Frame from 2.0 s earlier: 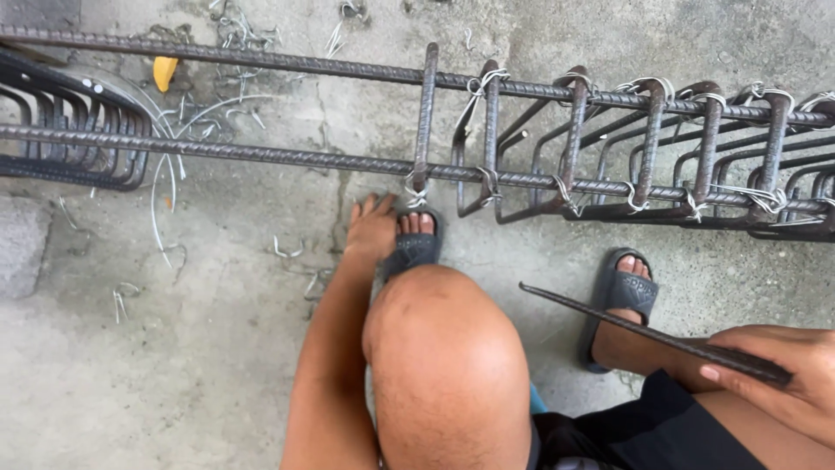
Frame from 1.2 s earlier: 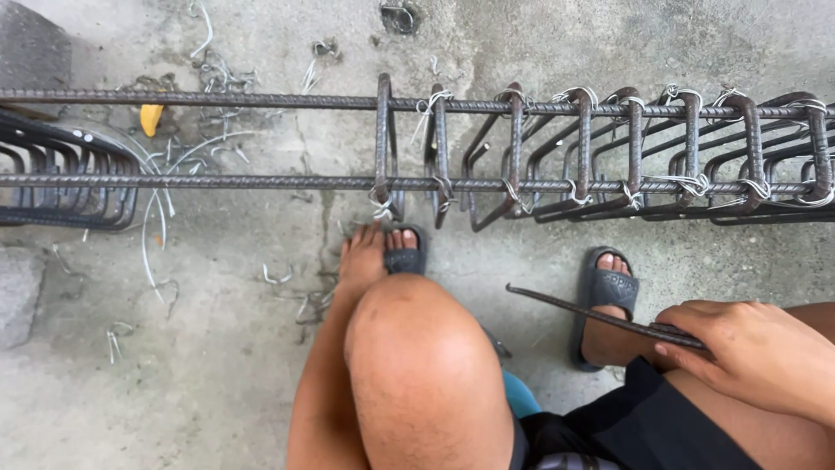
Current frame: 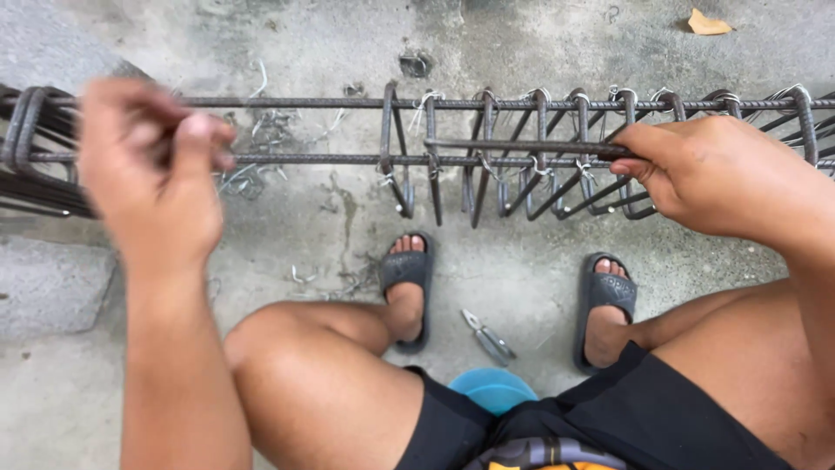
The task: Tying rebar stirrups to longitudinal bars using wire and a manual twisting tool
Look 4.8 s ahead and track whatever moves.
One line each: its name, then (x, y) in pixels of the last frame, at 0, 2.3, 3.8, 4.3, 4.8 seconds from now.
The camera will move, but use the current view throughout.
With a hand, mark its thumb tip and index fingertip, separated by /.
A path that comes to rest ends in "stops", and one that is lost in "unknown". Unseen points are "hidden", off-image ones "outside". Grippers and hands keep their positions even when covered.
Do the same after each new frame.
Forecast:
hooked rebar twisting tool with loop handle: (574, 148) (457, 43) (417, 53) (452, 73) (610, 108)
short piece of tie wire: hidden hidden hidden (392, 56) (373, 68)
left hand: (190, 117)/(182, 101) (422, 128)/(388, 85) (415, 136)/(389, 108) (386, 104)/(396, 69) (358, 82)/(365, 72)
right hand: (639, 167)/(635, 157) outside (429, 6)/(417, 34) outside/(445, 40) (634, 171)/(630, 163)

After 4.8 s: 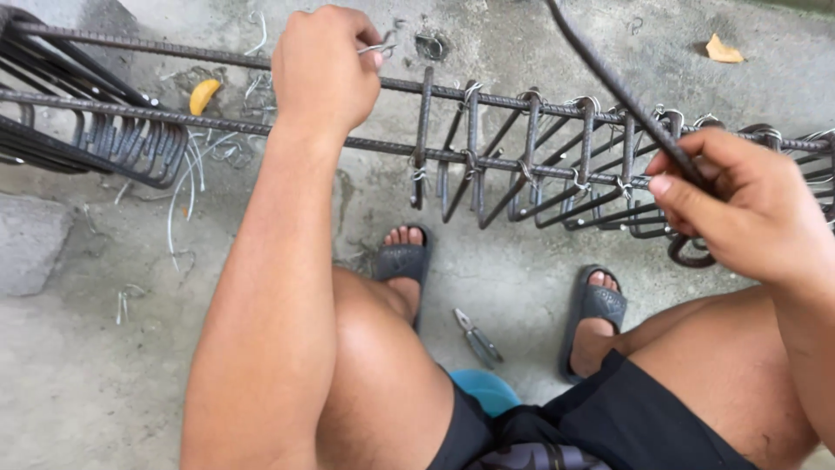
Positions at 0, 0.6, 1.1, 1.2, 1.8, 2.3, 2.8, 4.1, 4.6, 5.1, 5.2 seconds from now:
hooked rebar twisting tool with loop handle: (639, 115) (669, 144) (643, 166) (637, 177) (628, 194) (602, 211) (603, 203) (558, 178) (545, 173) (553, 181) (552, 181)
short piece of tie wire: (378, 47) (379, 65) (386, 60) (386, 58) (407, 62) (424, 54) (437, 70) (420, 52) (432, 53) (414, 57) (412, 61)
left hand: (361, 62)/(370, 51) (383, 71)/(376, 67) (398, 73)/(396, 62) (396, 71)/(396, 60) (416, 71)/(419, 62) (427, 66)/(430, 48) (438, 79)/(446, 65) (418, 22)/(430, 35) (432, 32)/(447, 47) (406, 34)/(419, 41) (404, 37)/(416, 39)
right hand: (658, 185)/(655, 176) (691, 229)/(680, 196) (682, 238)/(677, 203) (678, 243)/(675, 206) (672, 250)/(661, 215) (649, 258)/(645, 226) (646, 252)/(638, 223) (603, 232)/(590, 208) (572, 227)/(572, 221) (563, 208)/(570, 230) (557, 224)/(571, 232)

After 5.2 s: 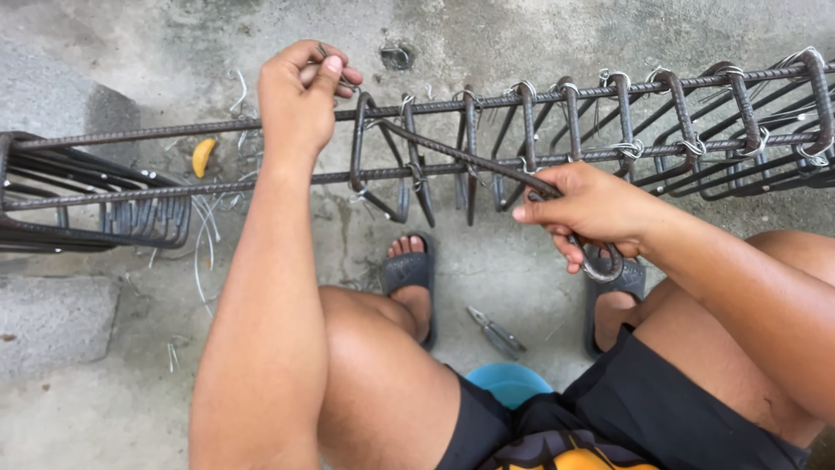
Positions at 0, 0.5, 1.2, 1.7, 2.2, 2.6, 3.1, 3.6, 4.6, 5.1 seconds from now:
hooked rebar twisting tool with loop handle: (506, 171) (565, 108) (558, 140) (562, 146) (546, 168) (527, 198) (514, 155) (522, 4) (526, 150) (504, 192)
short piece of tie wire: (346, 84) (351, 81) (354, 78) (362, 97) (352, 83) (336, 86) (334, 108) (359, 105) (360, 107) (347, 110)
left hand: (333, 64)/(344, 62) (332, 75)/(342, 64) (341, 77)/(361, 64) (361, 96)/(370, 83) (338, 85)/(349, 72) (319, 73)/(325, 67) (324, 83)/(340, 87) (346, 81)/(360, 91) (346, 80)/(361, 85) (331, 83)/(345, 90)
right hand: (519, 213)/(536, 218) (566, 172)/(578, 169) (583, 190)/(566, 184) (586, 197)/(571, 186) (577, 214)/(558, 195) (563, 244)/(550, 219) (575, 165)/(581, 117) outside (549, 153)/(604, 116) (537, 219)/(576, 201)

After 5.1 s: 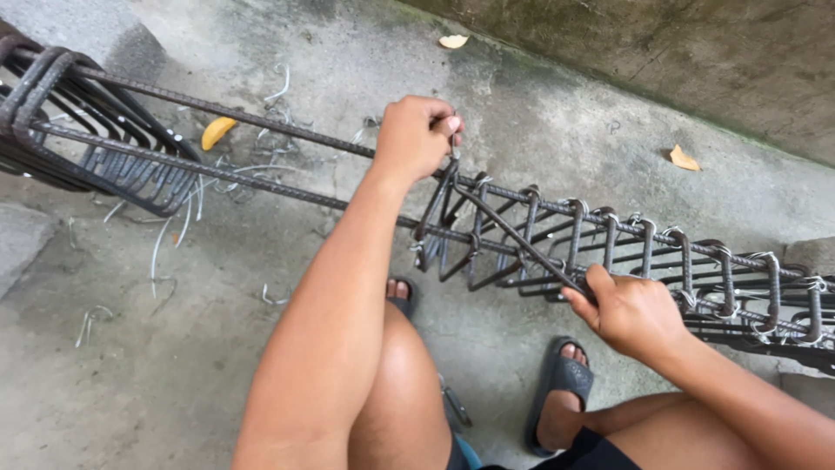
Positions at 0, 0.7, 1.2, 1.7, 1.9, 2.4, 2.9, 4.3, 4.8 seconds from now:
hooked rebar twisting tool with loop handle: (545, 262) (628, 233) (630, 227) (647, 207) (657, 204) (611, 254) (555, 268) (626, 143) (623, 105)
short piece of tie wire: (454, 148) (449, 146) (458, 147) (461, 156) (458, 156) (453, 158) (458, 153) (466, 164) (465, 167)
left hand: (452, 122)/(461, 132) (447, 136)/(453, 129) (451, 129)/(453, 128) (451, 141)/(451, 142) (445, 142)/(446, 146) (439, 140)/(444, 144) (453, 143)/(451, 141) (468, 155)/(464, 144) (472, 243)/(460, 170)
right hand: (570, 293)/(604, 289) (637, 271)/(613, 299) (693, 225)/(715, 217) (691, 201)/(707, 184) (690, 208)/(720, 193) (637, 279)/(623, 312) (580, 289)/(564, 321) (642, 144)/(679, 187) unknown

